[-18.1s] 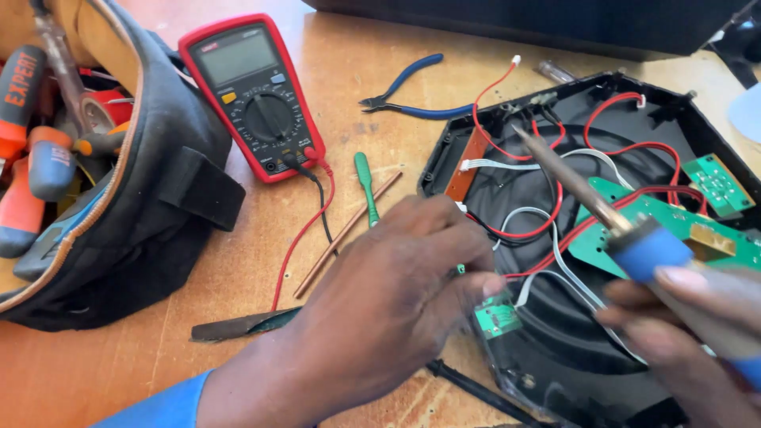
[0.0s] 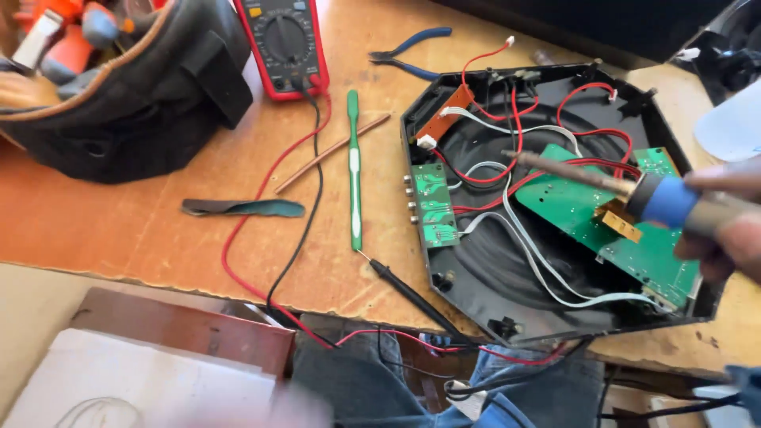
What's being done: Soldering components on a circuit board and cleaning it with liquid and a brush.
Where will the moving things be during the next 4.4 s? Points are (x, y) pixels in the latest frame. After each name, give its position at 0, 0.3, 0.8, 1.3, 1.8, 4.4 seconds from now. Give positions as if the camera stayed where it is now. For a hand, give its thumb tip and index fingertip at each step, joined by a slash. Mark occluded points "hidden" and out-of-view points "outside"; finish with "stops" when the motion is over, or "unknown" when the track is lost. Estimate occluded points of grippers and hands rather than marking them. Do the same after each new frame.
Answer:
soldering iron with blue and grey handle: (668, 202) (651, 115) (691, 94) (654, 111) (638, 120) (753, 155)
black octagonal housing with circuit boards and wires: (559, 202) (559, 202) (554, 207) (509, 181) (513, 174) (494, 185)
left hand: (401, 387)/(458, 331) (428, 142)/(427, 96) (433, 123)/(438, 70) (425, 82)/(429, 42) (425, 82)/(430, 44) (475, 32)/(495, 24)
right hand: (732, 212)/(692, 180) (724, 122)/(678, 96) outside/(714, 85) (720, 130)/(656, 116) (718, 137)/(657, 121) outside

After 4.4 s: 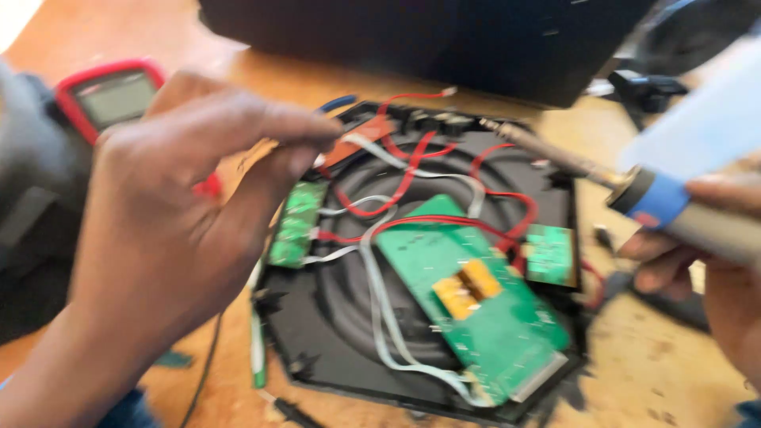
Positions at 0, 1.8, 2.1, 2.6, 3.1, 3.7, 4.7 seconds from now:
soldering iron with blue and grey handle: (658, 200) hidden outside hidden hidden hidden hidden
white plastic bottle: (706, 121) (706, 121) (737, 100) (658, 181) (615, 200) (570, 228) (600, 224)
blue bottle cap: hidden outside outside (624, 73) (551, 127) (477, 193) (430, 203)
left hand: (309, 148)/(331, 135) (639, 193)/(664, 182) (735, 60)/outside (729, 104)/(598, 115) (425, 244)/(449, 199) (433, 229)/(460, 173) (424, 181)/(429, 192)
right hand: (751, 244)/(692, 179) (726, 143)/outside (655, 94)/(742, 55) (582, 241)/(669, 117) (550, 256)/(645, 129) (539, 279)/(561, 153) (523, 257)/(527, 143)

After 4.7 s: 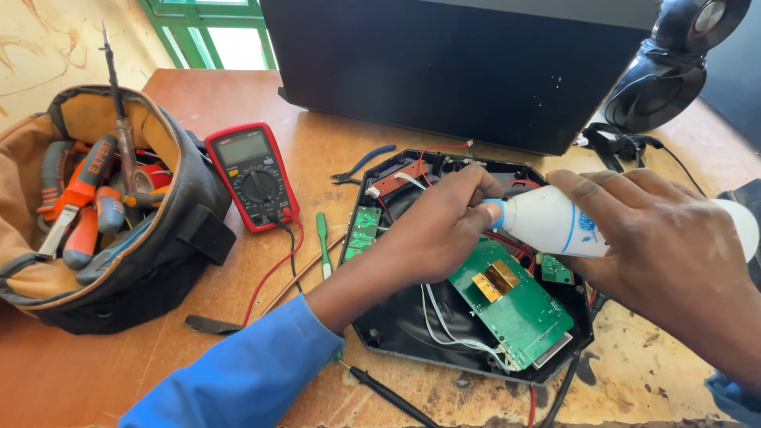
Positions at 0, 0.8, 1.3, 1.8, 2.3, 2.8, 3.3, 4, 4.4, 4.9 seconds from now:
white plastic bottle: (612, 224) (617, 209) (598, 188) (579, 192) (571, 199) (608, 218) (633, 223) (669, 317) (657, 332) (626, 338)
blue bottle cap: (493, 214) hidden hidden hidden (394, 176) (395, 178) stops
left hand: (492, 198)/(494, 206) (381, 174)/(370, 195) (388, 173)/(383, 185) (390, 164)/(383, 185) (391, 155)/(385, 178) (392, 155)/(382, 183) stops
right hand: (558, 255)/(558, 175) (598, 237)/(546, 183) (589, 213)/(526, 164) (546, 234)/(502, 169) (553, 228)/(492, 174) (560, 246)/(516, 195) (622, 244)/(558, 193) (621, 321)/(609, 258) (610, 349)/(598, 272) (597, 353)/(553, 284)

